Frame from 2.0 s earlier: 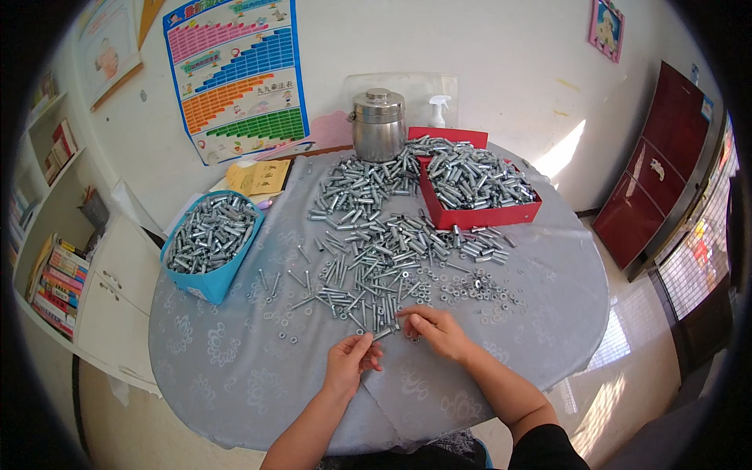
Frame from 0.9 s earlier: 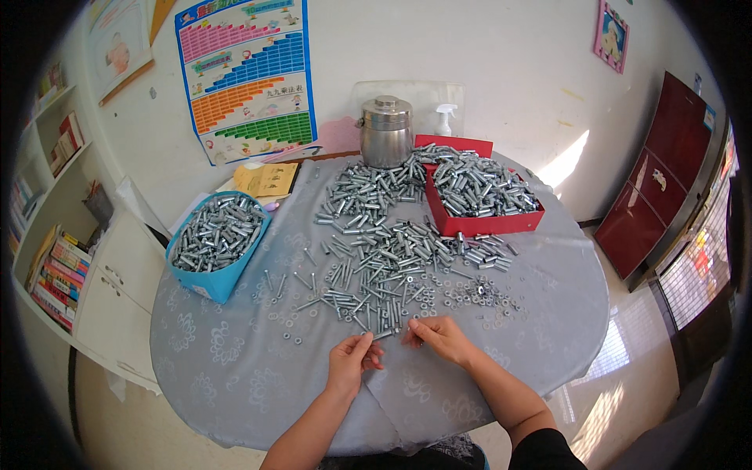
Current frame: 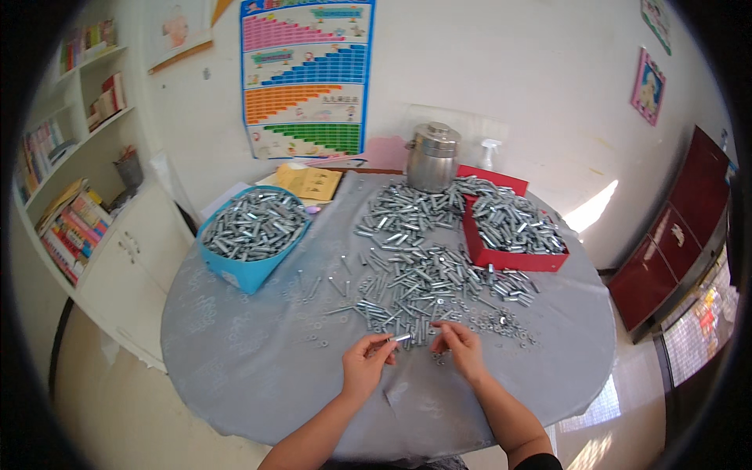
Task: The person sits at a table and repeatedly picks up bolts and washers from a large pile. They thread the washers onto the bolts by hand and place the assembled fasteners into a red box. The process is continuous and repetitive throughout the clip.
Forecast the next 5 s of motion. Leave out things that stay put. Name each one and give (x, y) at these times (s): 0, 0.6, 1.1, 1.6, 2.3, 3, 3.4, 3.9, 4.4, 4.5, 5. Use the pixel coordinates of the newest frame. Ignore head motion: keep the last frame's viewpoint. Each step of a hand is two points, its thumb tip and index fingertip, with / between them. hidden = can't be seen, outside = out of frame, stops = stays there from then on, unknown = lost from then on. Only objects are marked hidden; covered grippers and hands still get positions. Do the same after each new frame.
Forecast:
long silver bolt: (338, 311) (338, 311) (338, 311) (345, 319) (410, 325) (415, 337) (415, 341) (414, 345) (402, 337) stops
silver expansion sleeve: hidden hidden hidden hidden (461, 295) (436, 325) (437, 327) (419, 345) (407, 335) stops
left hand: (391, 343)/(390, 336) (273, 233)/(270, 227) (331, 316)/(330, 313) (339, 325)/(335, 326) (403, 330)/(402, 330) (405, 342)/(406, 342) (405, 344)/(407, 344) (407, 342)/(412, 333) (398, 337)/(404, 334) stops
right hand: (443, 329)/(431, 326) (458, 321)/(447, 318) (456, 320)/(449, 317) (455, 296)/(453, 287) (458, 297)/(461, 293) (438, 331)/(437, 316) (439, 332)/(437, 319) (420, 350)/(420, 341) (461, 329)/(461, 323) (457, 335)/(458, 329) (447, 339)/(452, 333)

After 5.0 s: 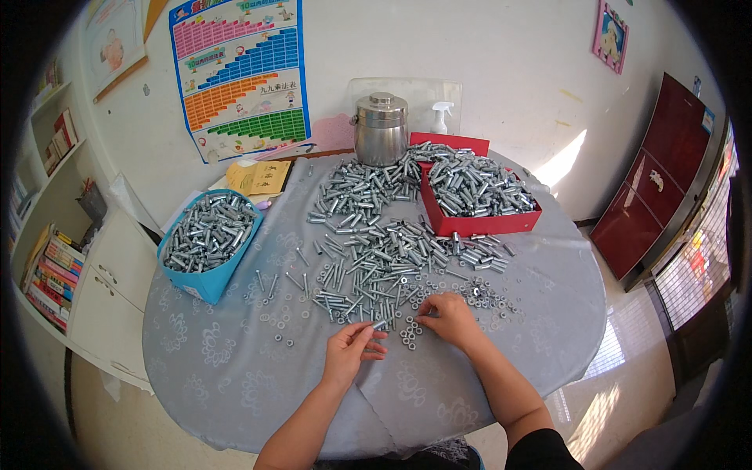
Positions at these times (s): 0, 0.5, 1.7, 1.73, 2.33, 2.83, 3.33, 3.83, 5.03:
long silver bolt: (374, 328) (382, 333) (380, 330) (379, 330) (382, 330) (385, 330) (377, 331) (380, 332) (388, 337)
silver expansion sleeve: (378, 325) (386, 331) (383, 328) (383, 327) (384, 328) (387, 328) (379, 329) (382, 330) (392, 336)
small flat washer: (416, 318) (396, 325) hidden hidden hidden hidden hidden hidden hidden
small spring washer: hidden hidden (421, 306) (421, 306) (394, 324) (398, 322) hidden hidden hidden
small hex nut: hidden hidden hidden hidden hidden hidden hidden (418, 332) (402, 332)
left hand: (368, 329)/(375, 324) (375, 332)/(384, 331) (371, 330)/(379, 330) (371, 330)/(379, 331) (372, 330)/(381, 330) (374, 331)/(384, 334) (364, 328)/(379, 330) (369, 328)/(383, 331) (378, 334)/(390, 340)
right hand: (419, 320)/(423, 312) (403, 324)/(401, 319) (424, 312)/(428, 309) (422, 312)/(426, 308) (404, 328)/(403, 320) (405, 322)/(402, 315) (424, 337)/(422, 326) (427, 337)/(421, 327) (407, 327)/(410, 328)

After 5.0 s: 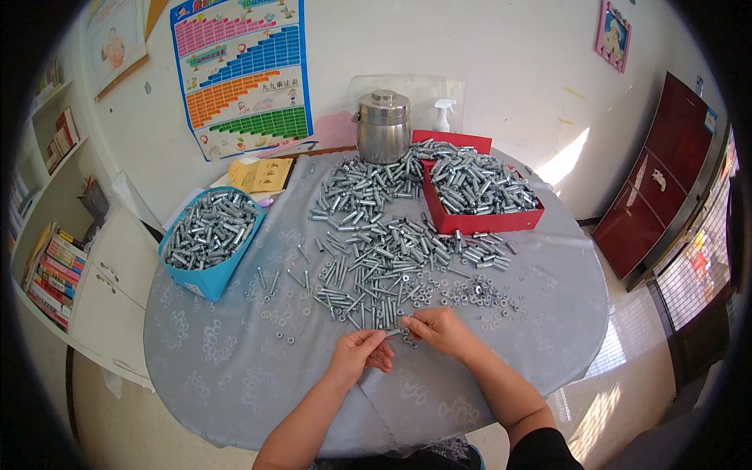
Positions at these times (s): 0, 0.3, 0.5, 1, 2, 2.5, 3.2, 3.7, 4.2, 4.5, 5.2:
silver expansion sleeve: (392, 334) (385, 330) (379, 326) (387, 328) hidden hidden hidden hidden hidden hidden hidden
silver sleeved anchor bolt: hidden hidden hidden hidden hidden hidden (446, 263) (488, 176) hidden hidden hidden
left hand: (379, 332)/(391, 338) (370, 327)/(381, 335) (365, 324)/(376, 333) (372, 327)/(382, 333) (314, 258)/(315, 248) (376, 260)/(373, 256) (355, 319)/(352, 312) (344, 318)/(343, 311) (346, 320)/(347, 314) stops
right hand: (408, 325)/(411, 326) (409, 317)/(407, 324) (407, 321)/(403, 322) (401, 329)/(398, 321) (410, 313)/(405, 309) (415, 306)/(411, 301) (452, 261)/(443, 263) (483, 182)/(489, 167) (392, 232)/(399, 221) (395, 251)/(393, 237) (400, 233)/(409, 227)

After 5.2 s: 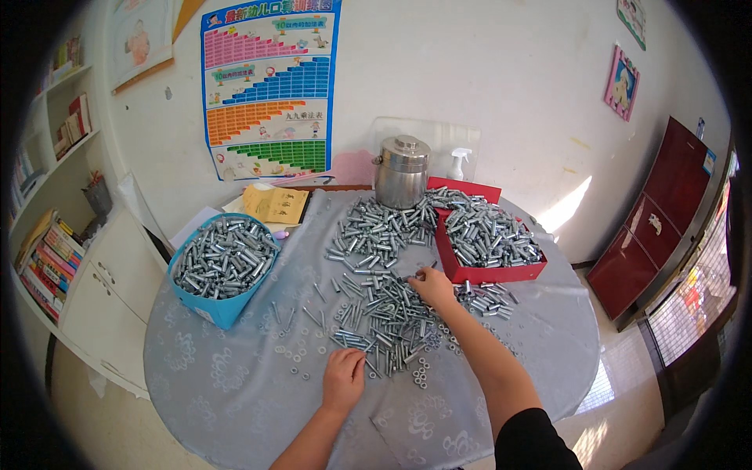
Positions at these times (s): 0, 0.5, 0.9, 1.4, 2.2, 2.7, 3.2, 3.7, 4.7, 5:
handful of silver sleeves: hidden hidden hidden hidden hidden hidden hidden (396, 264) (397, 297) (397, 310)
right hand: (412, 279)/(420, 273) (410, 254)/(412, 245) (374, 293)/(378, 284) (376, 299)/(378, 300) (370, 282)/(375, 281) (383, 240)/(387, 237) (354, 298)/(355, 293) (398, 271)/(394, 264) (395, 295)/(397, 293) (398, 314)/(398, 303)

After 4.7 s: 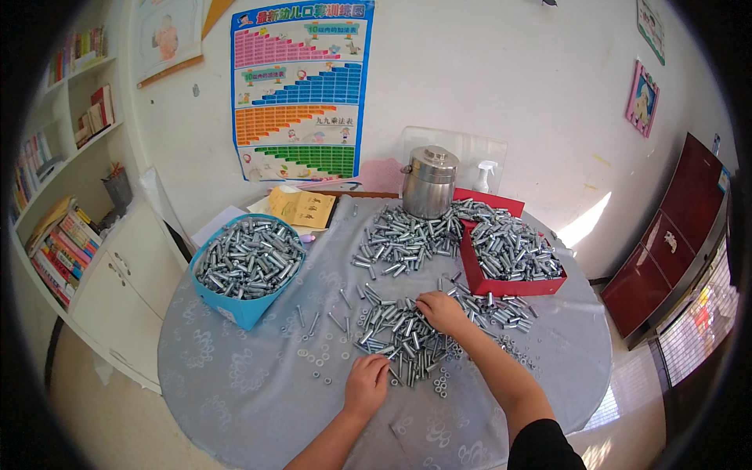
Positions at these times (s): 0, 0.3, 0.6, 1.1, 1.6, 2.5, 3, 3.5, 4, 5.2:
handful of silver sleeves: (421, 305) (421, 318) (415, 338) (434, 362) (436, 366) hidden hidden hidden hidden hidden
bunch of silver sleeves: hidden hidden hidden hidden (475, 312) (473, 304) (469, 326) (437, 352) (413, 349) hidden
left hand: (387, 367)/(387, 362) (385, 365)/(385, 360) (380, 362)/(380, 357) (392, 363)/(389, 355) (417, 337)/(420, 324) (476, 321)/(478, 302) (469, 346)/(474, 333) (429, 384)/(445, 359) (407, 362)/(408, 345) (407, 385)/(404, 379)
right hand: (419, 304)/(421, 302) (421, 323)/(422, 312) (416, 350)/(415, 327) (440, 377)/(439, 356) (461, 372)/(457, 364) (464, 366)/(461, 358) (478, 356)/(478, 347) (482, 353)/(480, 346) (472, 360)/(469, 353) (458, 382)/(453, 372)

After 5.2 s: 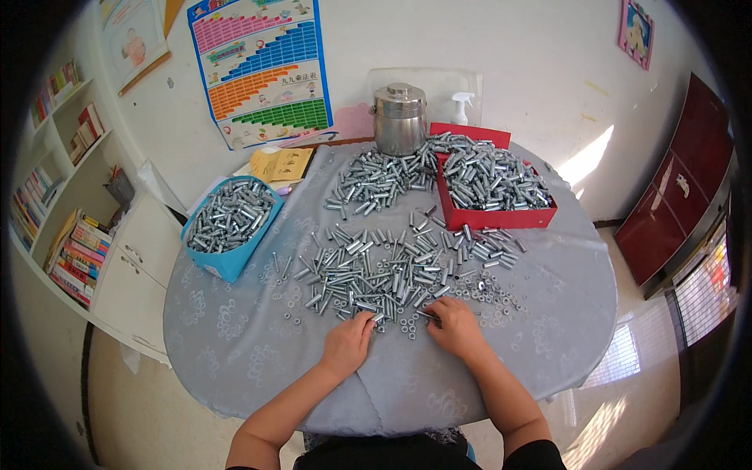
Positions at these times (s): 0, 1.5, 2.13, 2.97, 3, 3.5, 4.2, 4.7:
silver metal sleeve: (425, 315) (415, 320) (407, 327) (399, 309) (399, 308) (401, 314) (397, 310) (395, 309)
left hand: (373, 324)/(371, 319) (391, 340)/(389, 328) (408, 336)/(406, 324) (405, 317)/(403, 305) (406, 316)/(403, 302) (404, 322)/(403, 307) (400, 318)/(397, 303) (396, 316)/(394, 305)
right hand: (433, 322)/(428, 311) (425, 316)/(423, 314) (431, 312)/(427, 302) (466, 299)/(465, 291) (470, 299)/(470, 291) (468, 301)/(471, 295) stops

